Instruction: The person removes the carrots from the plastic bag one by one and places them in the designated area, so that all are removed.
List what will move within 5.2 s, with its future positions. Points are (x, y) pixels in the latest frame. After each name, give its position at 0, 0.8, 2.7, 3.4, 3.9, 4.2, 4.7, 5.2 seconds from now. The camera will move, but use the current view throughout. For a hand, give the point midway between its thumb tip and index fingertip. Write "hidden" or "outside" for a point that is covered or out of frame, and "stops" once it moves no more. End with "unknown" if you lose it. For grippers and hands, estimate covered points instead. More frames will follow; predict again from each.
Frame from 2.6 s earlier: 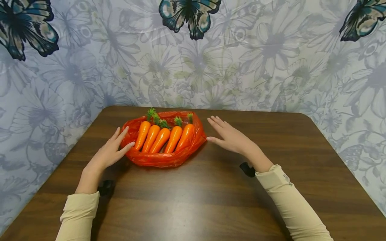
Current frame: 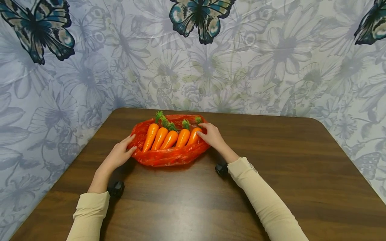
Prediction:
orange toy carrot with green top: (194, 137) (193, 134) (192, 132) (193, 131) (194, 128) (196, 124) (203, 123) (216, 124)
right hand: (197, 129) (192, 129) (193, 125) (195, 122) (197, 115) (200, 110) (208, 109) (221, 111)

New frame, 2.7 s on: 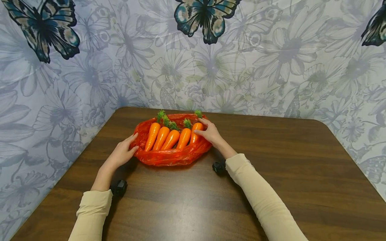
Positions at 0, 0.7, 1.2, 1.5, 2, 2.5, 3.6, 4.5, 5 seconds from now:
orange toy carrot with green top: (195, 133) (196, 132) (197, 128) (199, 124) (206, 123) (220, 125) (222, 140) (218, 142) (218, 142)
right hand: (196, 125) (198, 122) (201, 115) (203, 111) (212, 109) (225, 111) (224, 127) (217, 129) (217, 129)

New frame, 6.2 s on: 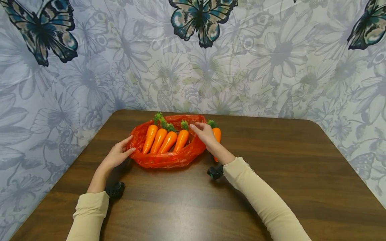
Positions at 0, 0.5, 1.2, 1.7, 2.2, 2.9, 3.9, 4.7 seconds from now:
orange toy carrot with green top: (182, 140) (182, 140) (181, 140) (181, 140) (181, 140) (181, 136) (194, 131) (213, 126)
right hand: (193, 124) (185, 131) (181, 130) (181, 130) (180, 130) (183, 125) (198, 117) (219, 112)

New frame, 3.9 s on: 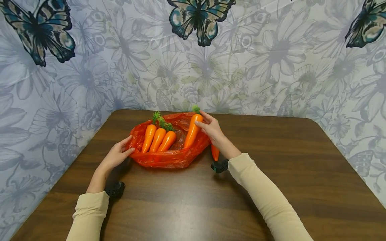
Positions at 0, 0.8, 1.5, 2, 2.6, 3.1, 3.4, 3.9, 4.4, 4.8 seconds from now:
orange toy carrot with green top: (193, 130) (212, 125) (228, 136) (226, 141) stops
right hand: (197, 116) (218, 111) (231, 121) (230, 128) (227, 127) (226, 128) (227, 128) (228, 129) (231, 127) (225, 121)

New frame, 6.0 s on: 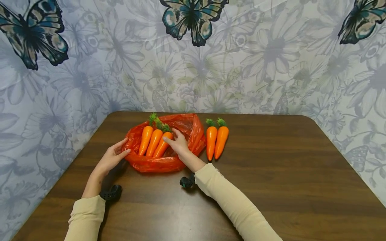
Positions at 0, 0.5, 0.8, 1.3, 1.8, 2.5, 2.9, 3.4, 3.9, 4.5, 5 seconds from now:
orange toy carrot with green top: (163, 144) (163, 143) (163, 143) (161, 144) (161, 144) (165, 140) (171, 135) (184, 130) (203, 127) (229, 134) (234, 140)
right hand: (167, 132) (164, 134) (163, 135) (161, 134) (161, 134) (167, 128) (174, 121) (188, 116) (209, 115) (236, 120) (239, 129)

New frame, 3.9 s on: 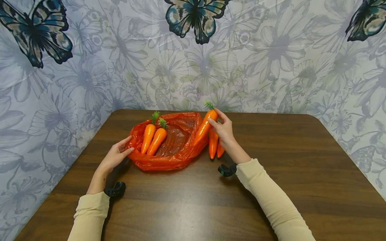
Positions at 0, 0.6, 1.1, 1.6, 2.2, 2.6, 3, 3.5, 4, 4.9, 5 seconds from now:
orange toy carrot with green top: (206, 126) (232, 133) (237, 139) (234, 141) stops
right hand: (212, 113) (239, 119) (242, 127) (238, 130) (237, 130) (238, 130) (240, 129) (230, 118) (185, 117) (160, 128) (159, 128)

